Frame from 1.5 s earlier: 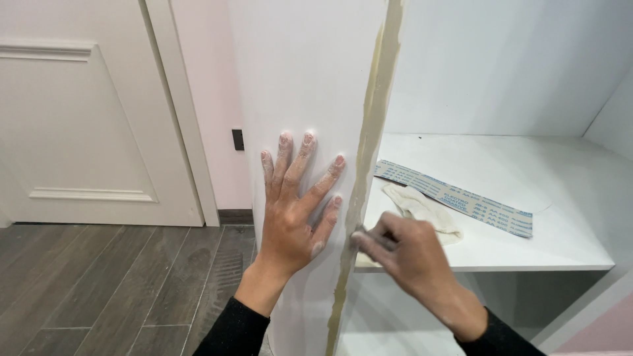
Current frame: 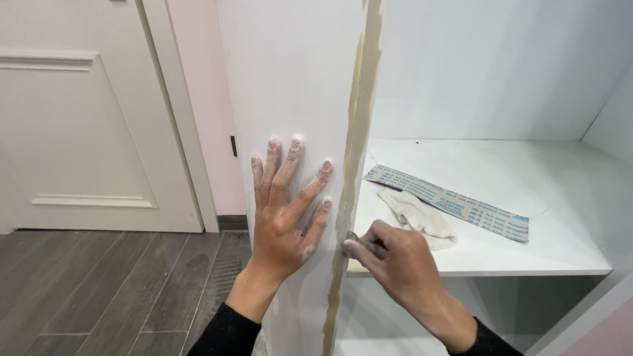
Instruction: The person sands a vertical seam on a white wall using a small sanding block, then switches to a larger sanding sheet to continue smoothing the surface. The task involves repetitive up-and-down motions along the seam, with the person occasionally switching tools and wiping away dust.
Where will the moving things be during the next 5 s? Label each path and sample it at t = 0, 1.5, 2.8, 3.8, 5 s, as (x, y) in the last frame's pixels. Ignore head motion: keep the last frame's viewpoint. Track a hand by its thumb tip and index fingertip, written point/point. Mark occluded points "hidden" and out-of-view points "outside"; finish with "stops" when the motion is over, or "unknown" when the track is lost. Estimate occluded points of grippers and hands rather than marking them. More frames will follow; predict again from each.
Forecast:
small folded gray sandpaper: (356, 243) (353, 244) (380, 207) (336, 273) (341, 171)
left hand: (324, 198)/(329, 167) (326, 221)/(325, 190) (373, 229)/(368, 197) (318, 277)/(346, 261) (344, 157)/(343, 150)
right hand: (347, 247)/(371, 256) (342, 251)/(361, 255) (381, 202)/(393, 205) (379, 195)/(370, 214) (370, 203)/(366, 222)

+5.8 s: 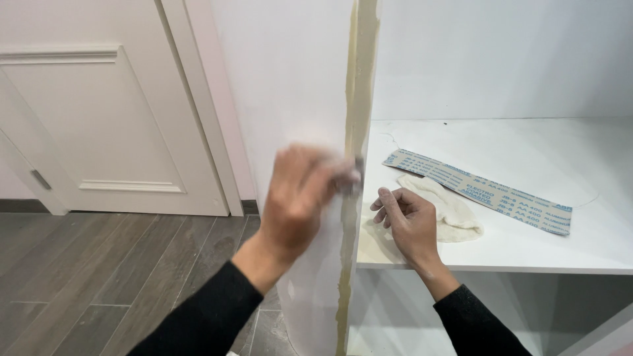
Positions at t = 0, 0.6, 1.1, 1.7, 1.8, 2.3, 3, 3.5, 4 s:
small folded gray sandpaper: (350, 178) (350, 217) (336, 179) (333, 236) (337, 207) (334, 194) (336, 189) (333, 230) (331, 230)
left hand: (362, 174)/(354, 167) (354, 220)/(352, 212) (343, 165)/(353, 153) (341, 230)/(352, 228) (343, 204)/(355, 197) (338, 184)/(349, 173) (338, 176)/(348, 169) (340, 229)/(341, 215) (336, 224)/(348, 221)

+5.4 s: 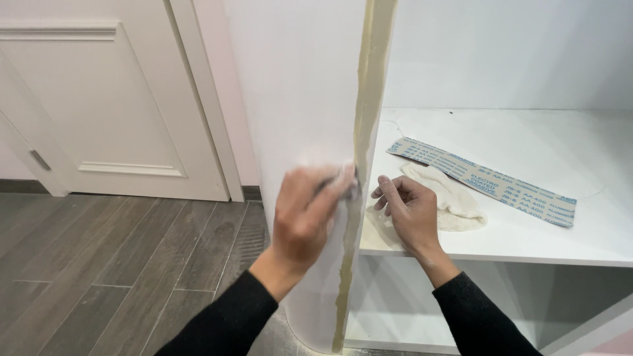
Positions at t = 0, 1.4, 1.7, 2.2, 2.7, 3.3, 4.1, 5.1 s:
small folded gray sandpaper: (343, 187) (339, 234) (344, 163) (347, 167) (348, 192) (340, 234) (342, 225) (356, 204)
left hand: (354, 179)/(357, 173) (343, 230)/(352, 229) (348, 149)/(359, 136) (355, 158)/(362, 148) (357, 187)/(362, 183) (345, 232)/(352, 231) (350, 225)/(356, 220) (359, 200)/(365, 199)
right hand: (381, 179)/(377, 194) (391, 172)/(383, 189) stops

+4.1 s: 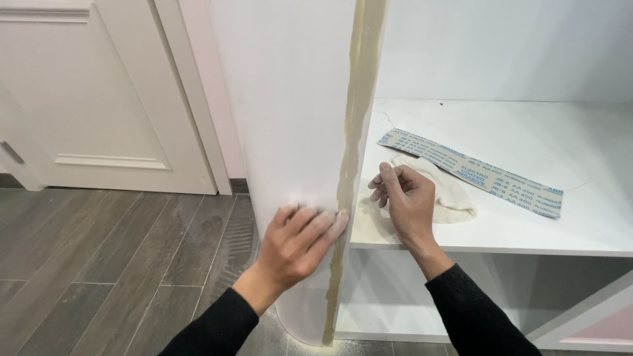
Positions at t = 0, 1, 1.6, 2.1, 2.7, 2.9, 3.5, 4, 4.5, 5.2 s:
small folded gray sandpaper: (333, 222) (348, 201) (343, 128) (349, 127) (347, 215) (347, 176) (343, 133) (339, 144) (339, 182) (350, 179)
left hand: (341, 222)/(347, 217) (351, 197)/(358, 196) (345, 107)/(346, 97) (354, 111)/(356, 101) (351, 217)/(357, 211) (350, 172)/(355, 166) (346, 120)/(355, 108) (345, 135)/(355, 132) (344, 183)/(350, 179) (350, 175)/(354, 172)

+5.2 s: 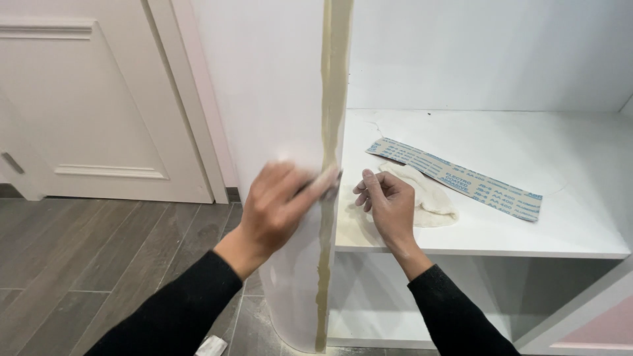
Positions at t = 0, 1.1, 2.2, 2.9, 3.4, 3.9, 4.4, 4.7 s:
small folded gray sandpaper: (329, 185) (303, 154) (313, 225) (313, 164) (311, 210) (310, 231) (312, 203) (313, 208)
left hand: (329, 182)/(333, 179) (332, 163)/(327, 141) (323, 229)/(322, 222) (331, 175)/(330, 167) (316, 220)/(321, 212) (314, 235)/(320, 230) (319, 209)/(325, 198) (318, 216)/(323, 205)

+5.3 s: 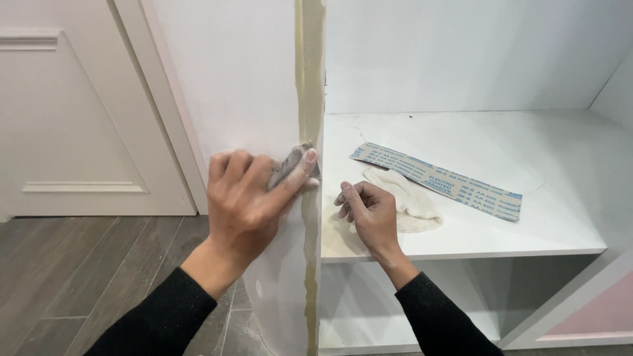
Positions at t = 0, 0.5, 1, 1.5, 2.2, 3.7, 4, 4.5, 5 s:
small folded gray sandpaper: (297, 166) (285, 170) (291, 194) (296, 228) (301, 202) (298, 181) (305, 208) (304, 183) (365, 226)
left hand: (318, 177)/(313, 156) (306, 181)/(306, 160) (310, 210)/(306, 185) (308, 237)/(315, 224) (309, 214)/(314, 202) (299, 194)/(309, 180) (298, 212)/(315, 204) (297, 191)/(313, 185) (378, 239)/(406, 250)
right hand: (343, 183)/(340, 207) (347, 181)/(344, 205) (345, 182)/(342, 205) (344, 186)/(340, 200) (344, 183)/(340, 201) (345, 181)/(340, 198) (344, 181)/(339, 199) (345, 181)/(339, 199) (386, 161)/(357, 182)

